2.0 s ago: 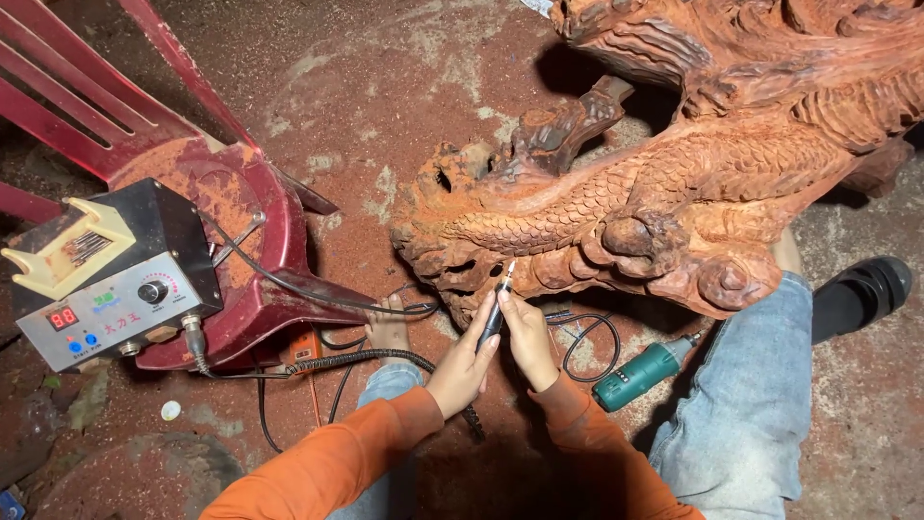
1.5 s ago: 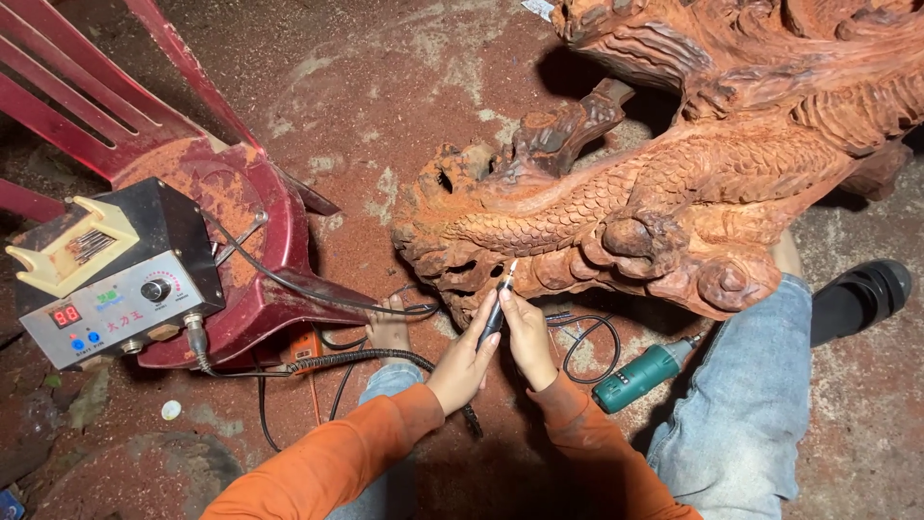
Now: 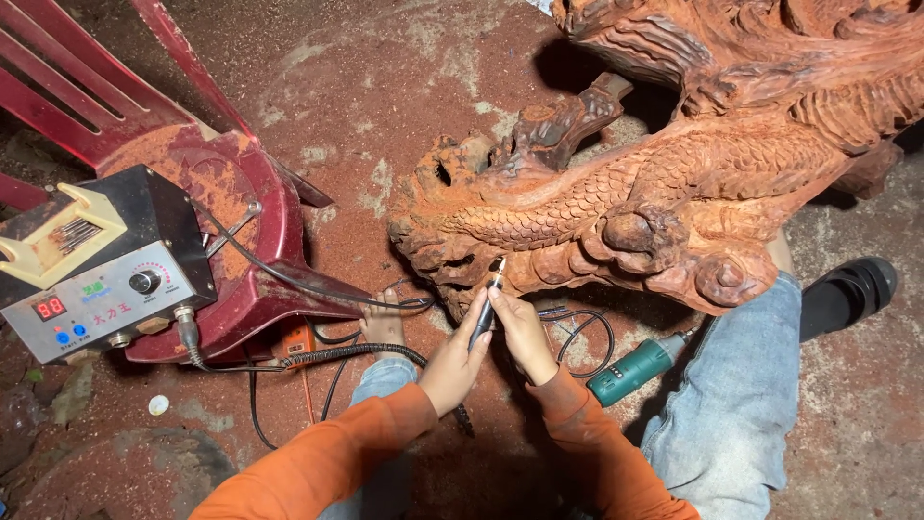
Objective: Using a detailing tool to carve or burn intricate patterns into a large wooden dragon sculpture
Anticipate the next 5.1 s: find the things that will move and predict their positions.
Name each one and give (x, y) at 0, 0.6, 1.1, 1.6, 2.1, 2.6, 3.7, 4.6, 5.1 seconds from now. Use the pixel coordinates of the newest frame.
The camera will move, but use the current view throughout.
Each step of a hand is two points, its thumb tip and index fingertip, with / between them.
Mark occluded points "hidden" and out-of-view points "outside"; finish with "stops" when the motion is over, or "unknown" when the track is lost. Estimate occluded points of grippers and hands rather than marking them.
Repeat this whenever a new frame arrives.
black rotary carving handpiece: (484, 319) (465, 313) (462, 316) (464, 323) (472, 332) (484, 335) (514, 351) (524, 353) (525, 351)
left hand: (485, 336)/(485, 290) (470, 323)/(484, 281) (467, 327)/(481, 286) (471, 336)/(481, 291) (477, 344)/(483, 296) (494, 344)/(489, 297) (524, 368)/(489, 315) (538, 367)/(498, 312) (537, 365)/(499, 316)
right hand: (492, 288)/(481, 310) (491, 276)/(472, 285) (488, 283)/(471, 292) (487, 285)/(469, 296) (488, 292)/(470, 302) (488, 279)/(480, 311) (507, 305)/(487, 331) (504, 298)/(496, 325) (504, 301)/(493, 320)

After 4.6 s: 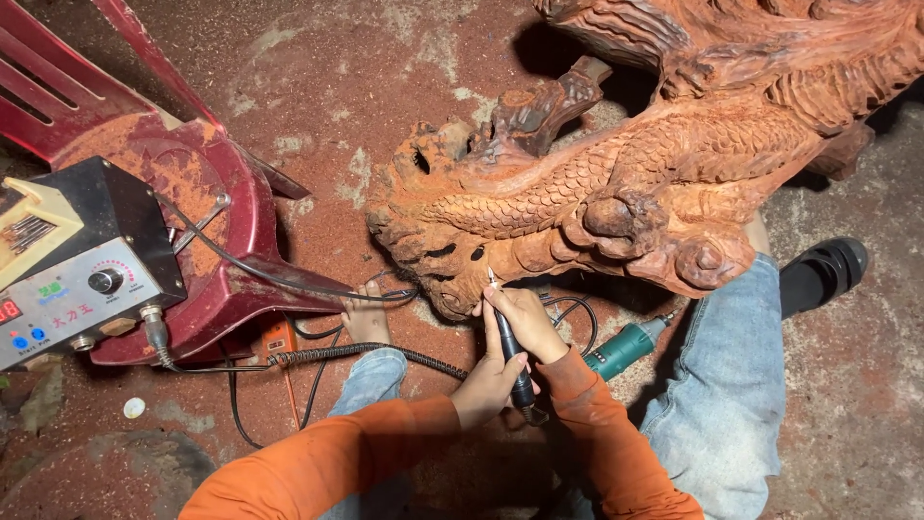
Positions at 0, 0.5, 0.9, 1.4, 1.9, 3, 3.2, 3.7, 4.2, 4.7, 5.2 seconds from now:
black rotary carving handpiece: (508, 344) (509, 342) (511, 343) (502, 341) (497, 339) (485, 317) (484, 317) (480, 317) stops
left hand: (523, 358)/(481, 304) (522, 355)/(482, 308) (521, 351)/(483, 309) (512, 346)/(479, 305) (506, 341)/(477, 298) (495, 333)/(498, 293) (494, 332)/(496, 293) (485, 332)/(490, 293) (480, 332)/(484, 293) stops
right hand: (487, 289)/(479, 317) (486, 293)/(477, 311) (485, 294)/(503, 326) (484, 291)/(505, 321) (484, 283)/(500, 320) (502, 281)/(494, 313) (501, 281)/(497, 316) (497, 280)/(491, 312) stops

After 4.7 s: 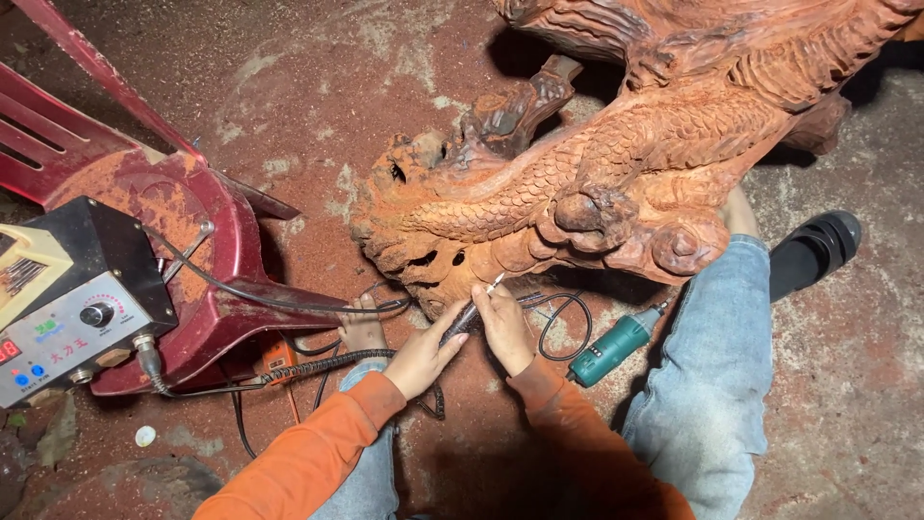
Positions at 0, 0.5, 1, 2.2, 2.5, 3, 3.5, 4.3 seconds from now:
black rotary carving handpiece: (461, 322) (461, 321) (513, 318) stops
left hand: (462, 340)/(468, 302) (464, 337)/(467, 298) (518, 330)/(508, 301) (516, 337)/(503, 308) (519, 334)/(504, 306) (521, 331)/(500, 303) (516, 322)/(499, 302) (516, 329)/(503, 316)
right hand: (475, 288)/(479, 322) (474, 287)/(476, 317) (506, 281)/(519, 291) (497, 284)/(513, 304) (497, 281)/(514, 299) (495, 281)/(514, 293) (489, 278)/(509, 294) (487, 273)/(512, 306)

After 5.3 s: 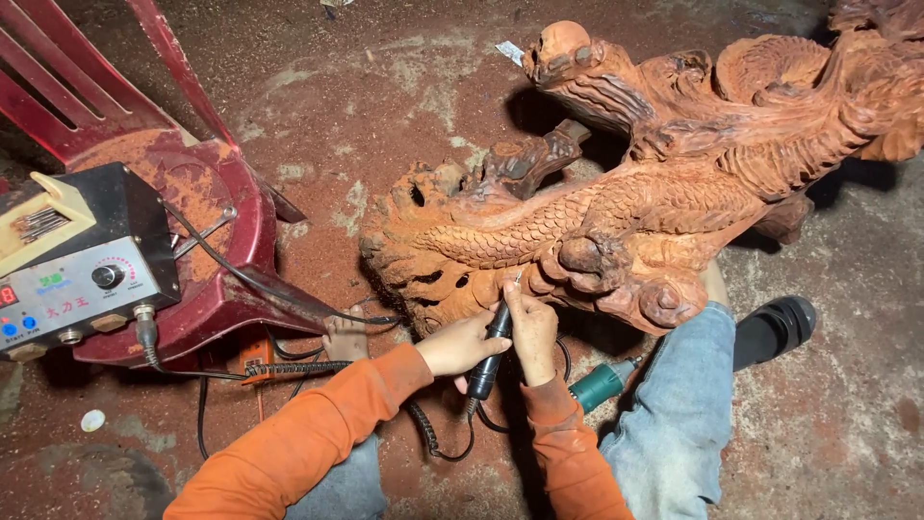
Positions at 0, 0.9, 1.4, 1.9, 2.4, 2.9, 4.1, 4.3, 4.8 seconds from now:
black rotary carving handpiece: (494, 344) (477, 332) (471, 334) (487, 321) (494, 316) (496, 323) (505, 335) (504, 335) (512, 343)
left hand: (501, 344)/(491, 336) (493, 329)/(487, 308) (485, 335)/(480, 311) (495, 332)/(488, 313) (506, 325)/(487, 324) (502, 336)/(485, 328) (509, 352)/(496, 316) (511, 350)/(500, 321) (520, 356)/(506, 336)
right hand: (507, 284)/(496, 309) (505, 278)/(497, 308) (493, 283)/(484, 313) (517, 285)/(500, 308) (514, 276)/(506, 306) (509, 282)/(497, 310) (518, 295)/(498, 320) (514, 294)/(498, 321) (514, 298)/(501, 328)

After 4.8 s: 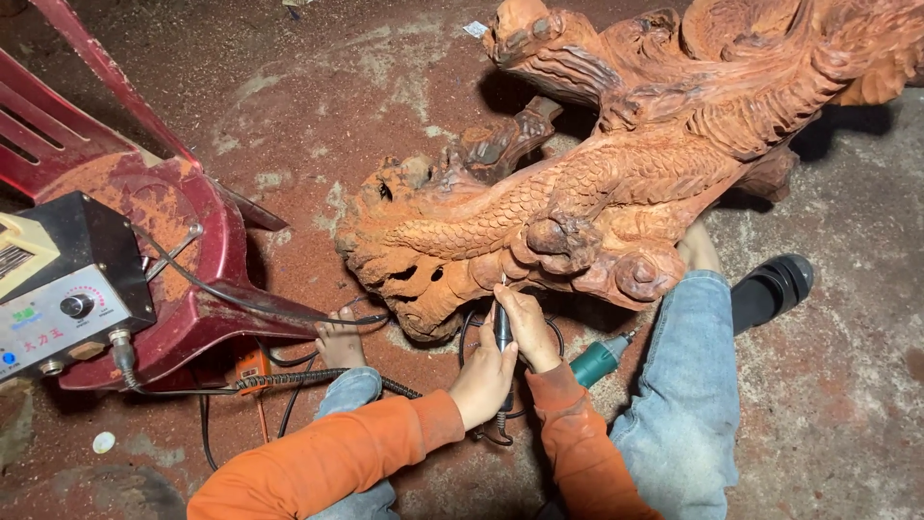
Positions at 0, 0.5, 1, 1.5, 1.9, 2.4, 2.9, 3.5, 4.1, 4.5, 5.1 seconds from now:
black rotary carving handpiece: (502, 334) (509, 335) (501, 332) (489, 333) (483, 339) (481, 339) (477, 340) stops
left hand: (510, 346)/(496, 327) (517, 349)/(496, 316) (505, 347)/(495, 324) (491, 347)/(487, 331) (489, 352)/(484, 334) (484, 349)/(481, 334) (480, 349)/(479, 333) (475, 352)/(475, 334) (477, 351)/(475, 340) stops
right hand: (500, 288)/(492, 318) (505, 290)/(499, 320) (507, 291)/(493, 315) (498, 294)/(490, 314) (487, 298)/(491, 323) (487, 297)/(489, 319) (478, 299)/(484, 319) (473, 303)/(477, 318) (469, 299)/(468, 314) (485, 293)/(479, 316) (476, 296)/(470, 316)

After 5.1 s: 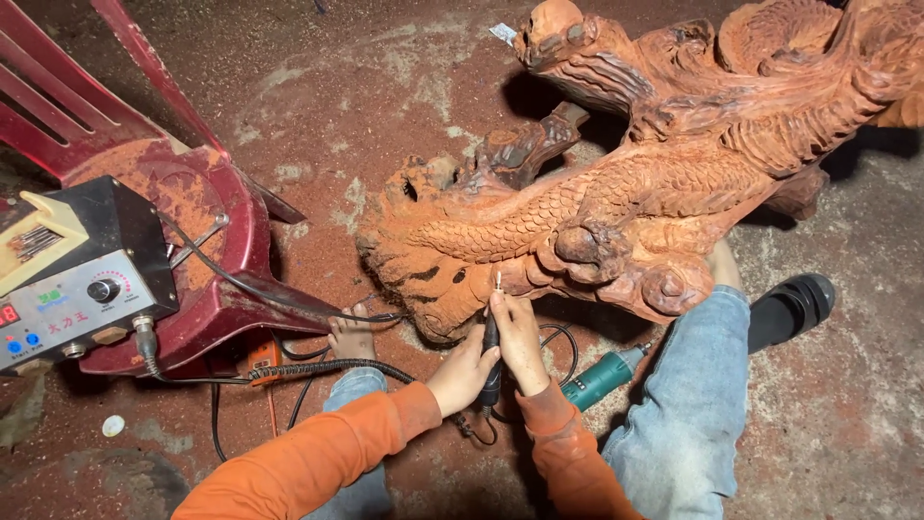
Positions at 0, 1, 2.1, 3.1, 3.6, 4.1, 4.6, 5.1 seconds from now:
black rotary carving handpiece: (491, 344) (449, 324) (455, 332) (455, 342) (451, 327) (447, 328) (456, 364) (473, 347)
left hand: (500, 351)/(494, 343) (453, 337)/(446, 328) (456, 345)/(451, 331) (454, 356)/(447, 345) (449, 335)/(435, 334) (446, 337)/(431, 338) (458, 375)/(453, 372) (487, 352)/(477, 355)
right hand: (494, 294)/(485, 313) (470, 295)/(461, 317) (475, 305)/(479, 330) (480, 315)/(477, 342) (478, 304)/(474, 317) (471, 302)/(473, 312) (457, 328)/(459, 340) (466, 300)/(482, 329)

